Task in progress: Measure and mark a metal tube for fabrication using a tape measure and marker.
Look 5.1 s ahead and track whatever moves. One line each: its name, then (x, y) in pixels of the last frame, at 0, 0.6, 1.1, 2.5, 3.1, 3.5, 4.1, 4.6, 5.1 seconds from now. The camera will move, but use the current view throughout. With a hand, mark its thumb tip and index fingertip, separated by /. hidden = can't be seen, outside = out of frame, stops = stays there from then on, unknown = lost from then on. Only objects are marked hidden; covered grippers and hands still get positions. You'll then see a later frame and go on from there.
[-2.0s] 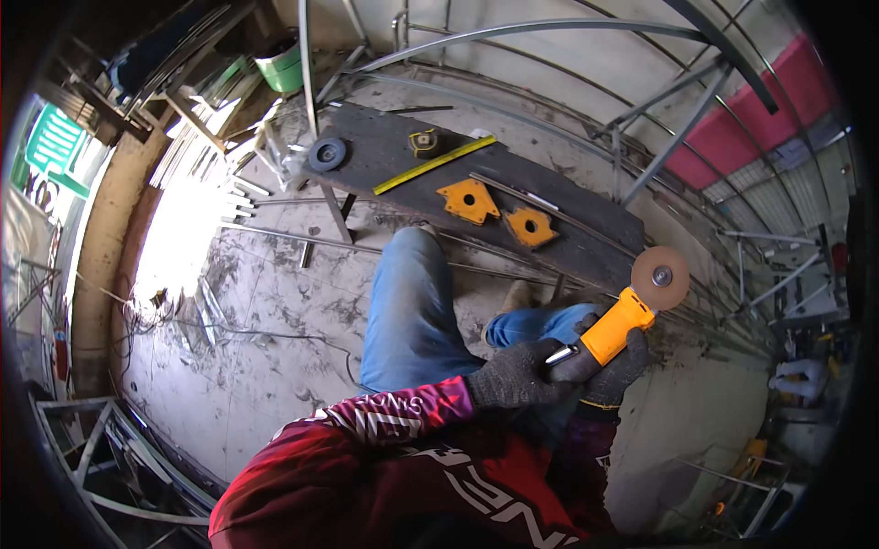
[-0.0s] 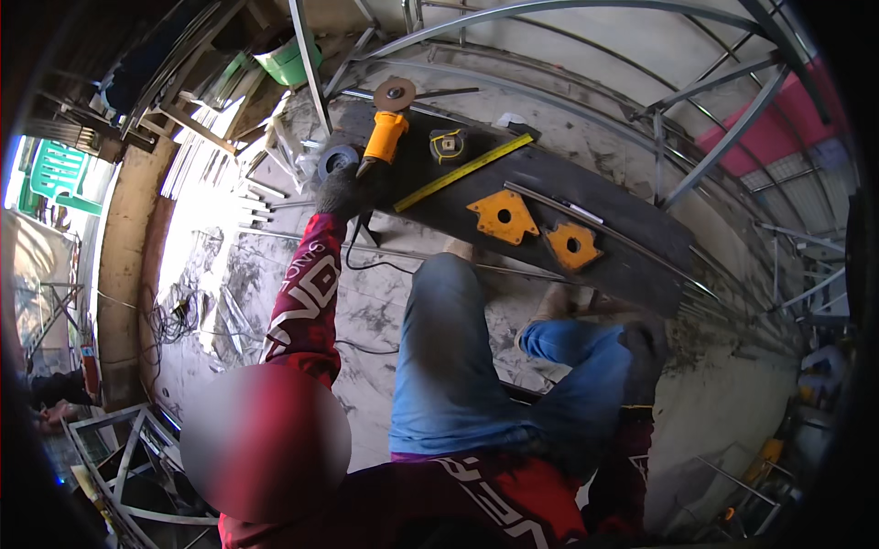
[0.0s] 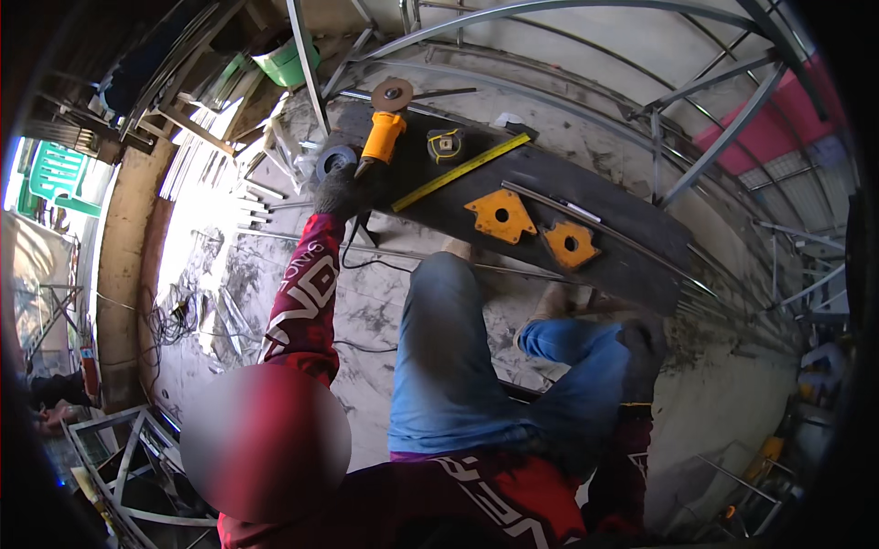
short metal tube: (360, 169) (480, 257) (553, 313) (464, 202) (467, 202) (478, 199) stops
left hand: (377, 185)/(360, 176) (466, 276)/(469, 263) (525, 339)/(538, 307) (446, 226)/(447, 203) (445, 219)/(450, 201) (452, 217)/(459, 201) stops
right hand: (632, 328)/(640, 312) (578, 339)/(577, 322) (548, 325)/(547, 311) (654, 276)/(658, 266) (647, 260)/(648, 248) (637, 257)/(635, 243) stops

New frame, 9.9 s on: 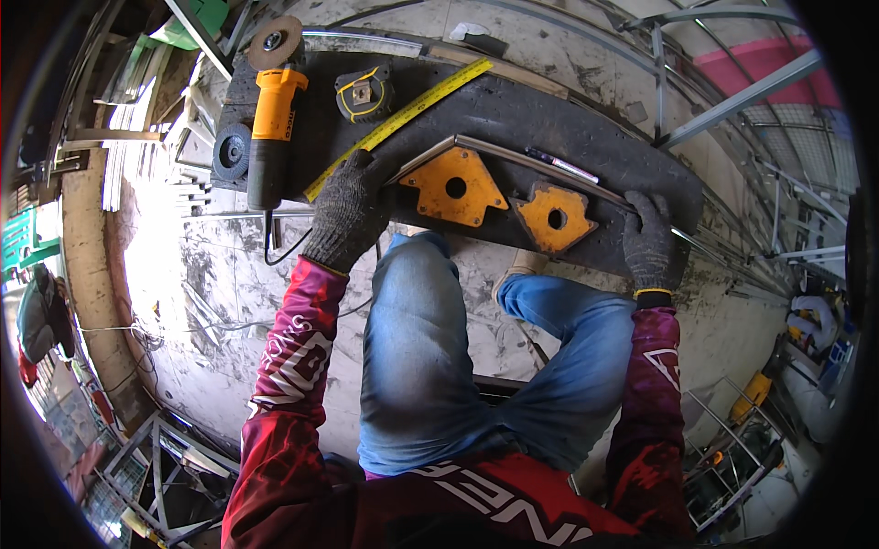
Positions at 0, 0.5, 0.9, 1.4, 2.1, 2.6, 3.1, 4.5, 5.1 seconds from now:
yellow measuring tape strip: (396, 122) (396, 122) (396, 122) (396, 122) (396, 122) (396, 122) (406, 108) (542, 102) (495, 146)
left hand: (391, 189)/(391, 163) (386, 189)/(394, 161) (388, 191)/(396, 159) (435, 258)/(444, 217) (562, 430)/(598, 427) (360, 225)/(362, 210) (335, 172)/(328, 156) (377, 193)/(374, 173) (381, 201)/(378, 176)
right hand: (631, 213)/(633, 195) (633, 215)/(630, 193) (631, 214)/(634, 191) (633, 257)/(644, 238) (481, 455)/(485, 445) (495, 416)/(490, 409) (501, 355)/(503, 345) (563, 164)/(577, 151) (529, 170)/(539, 152)

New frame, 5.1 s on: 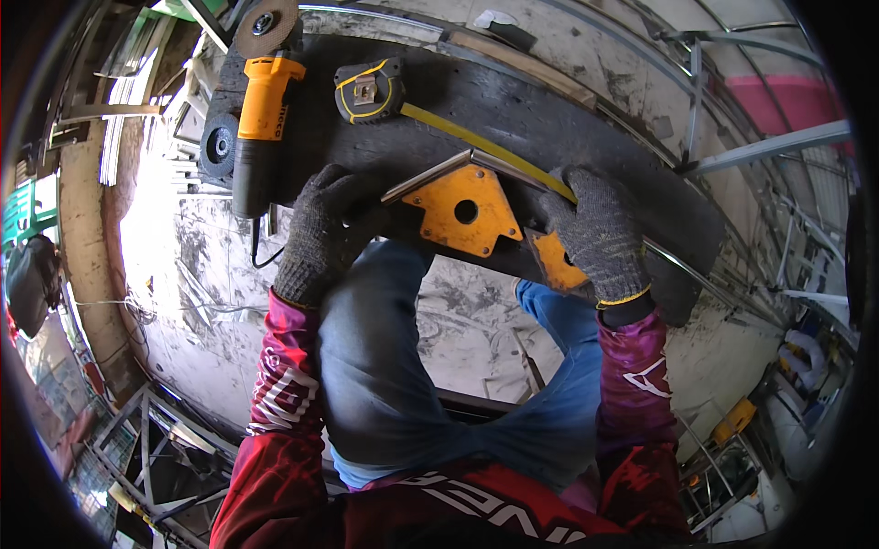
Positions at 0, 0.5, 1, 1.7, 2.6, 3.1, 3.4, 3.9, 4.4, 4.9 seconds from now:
yellow measuring tape strip: (515, 159) (516, 165) (516, 159) (516, 158) (519, 157) (519, 156) (520, 156) (520, 157) (486, 154) (487, 152)
right hand: (551, 196)/(564, 176) (546, 197)/(559, 177) (546, 189)/(556, 172) (548, 189)/(558, 172) (549, 190)/(564, 171) (548, 191)/(564, 172) (549, 191)/(565, 170) (550, 189)/(565, 168) (514, 173)/(515, 151) (515, 173)/(516, 152)

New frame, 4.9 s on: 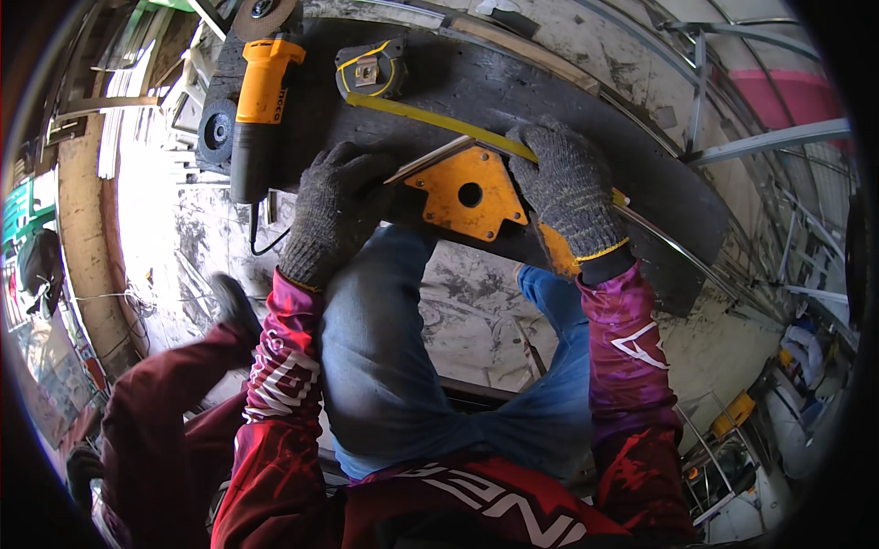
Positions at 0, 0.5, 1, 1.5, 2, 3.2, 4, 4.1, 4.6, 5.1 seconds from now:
yellow measuring tape strip: (489, 136) (488, 136) (488, 137) (490, 138) (488, 139) (479, 279) (496, 377) (504, 323) (509, 129) (503, 121)
left hand: (381, 189)/(387, 161) (380, 192)/(385, 163) (379, 192)/(384, 162) (377, 190)/(385, 162) (372, 189)/(379, 159) (431, 342)/(426, 269) (396, 356)/(393, 327) (409, 299)/(405, 269) (432, 122)/(432, 111) (433, 115)/(435, 99)
right hand: (518, 157)/(519, 136) (517, 156)/(518, 136) (518, 157)/(518, 136) (518, 158)/(518, 136) (519, 159)/(518, 135) (533, 358)/(533, 338) (581, 390)/(596, 368) (589, 342)/(598, 320) (554, 127)/(554, 119) (544, 122)/(550, 116)

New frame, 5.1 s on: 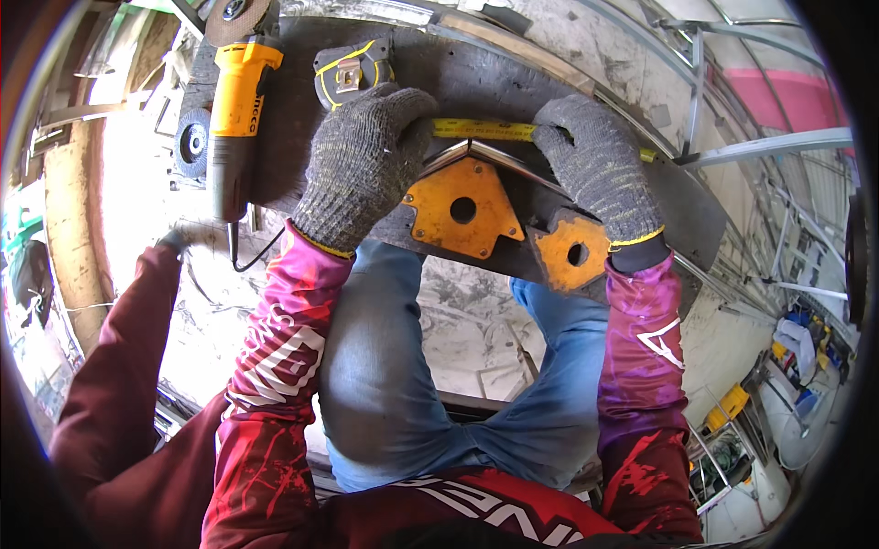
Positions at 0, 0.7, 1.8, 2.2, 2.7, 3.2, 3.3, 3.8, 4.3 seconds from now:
left hand: (423, 125)/(425, 107) (386, 133)/(384, 122) (383, 130)/(377, 124) stops
right hand: (542, 131)/(548, 124) (591, 147)/(594, 131) (605, 148)/(605, 136) stops

